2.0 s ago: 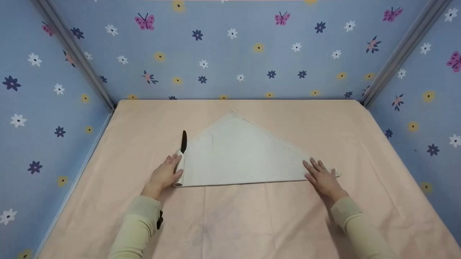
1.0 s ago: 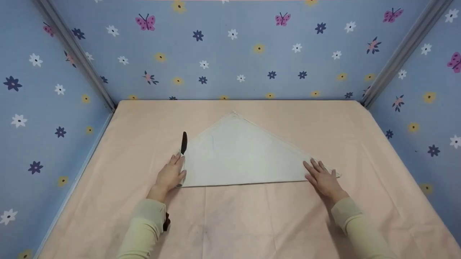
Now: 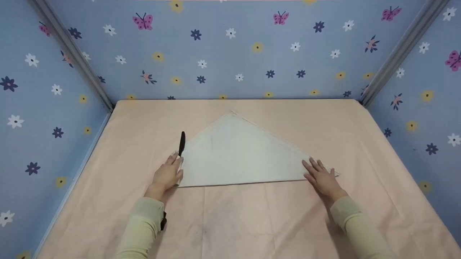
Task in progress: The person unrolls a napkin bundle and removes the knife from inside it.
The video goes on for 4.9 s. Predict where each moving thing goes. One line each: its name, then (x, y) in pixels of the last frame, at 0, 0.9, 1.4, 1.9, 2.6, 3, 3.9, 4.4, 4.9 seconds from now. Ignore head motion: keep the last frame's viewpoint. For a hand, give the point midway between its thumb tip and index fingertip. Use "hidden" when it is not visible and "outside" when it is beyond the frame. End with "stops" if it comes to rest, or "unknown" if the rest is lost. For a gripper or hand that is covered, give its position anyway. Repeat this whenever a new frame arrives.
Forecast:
black plastic knife: (181, 147) (179, 148) (178, 148) (177, 149) (173, 150) (173, 150) (172, 151) (170, 151) (168, 151)
left hand: (177, 160) (170, 160) (169, 160) (167, 160) (159, 162) (163, 159) (168, 162) (165, 162) (163, 163)

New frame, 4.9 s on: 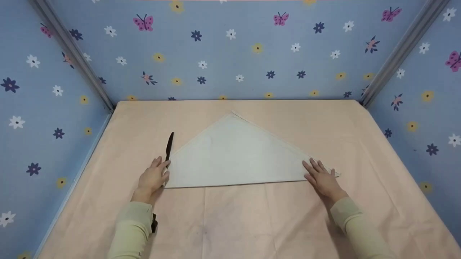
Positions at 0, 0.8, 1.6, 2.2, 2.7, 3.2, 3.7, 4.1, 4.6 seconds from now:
black plastic knife: (169, 152) (164, 153) (164, 154) (164, 154) (163, 154) (160, 154) (157, 155) stops
left hand: (163, 163) (159, 163) (162, 165) (161, 167) (158, 166) (155, 165) stops

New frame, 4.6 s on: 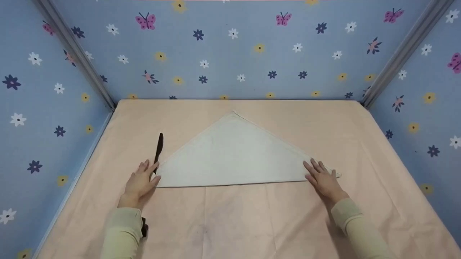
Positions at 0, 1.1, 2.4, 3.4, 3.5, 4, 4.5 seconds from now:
left hand: (153, 166) (145, 167) (127, 166) (123, 167) (122, 166) (125, 163) (134, 168)

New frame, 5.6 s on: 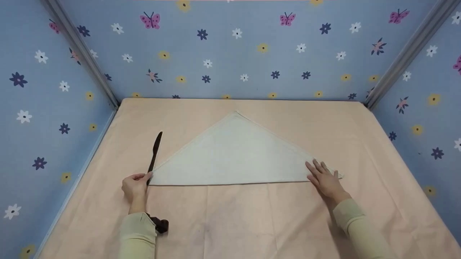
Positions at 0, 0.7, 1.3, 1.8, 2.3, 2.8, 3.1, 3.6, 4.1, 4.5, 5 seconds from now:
black plastic knife: (153, 158) (153, 158) (153, 158) (152, 158) (153, 157) (161, 147) (166, 141) (173, 134) (181, 129) stops
left hand: (144, 171) (146, 172) (144, 172) (143, 171) (143, 169) (152, 159) (158, 152) (165, 144) (173, 137) (176, 135) (175, 140)

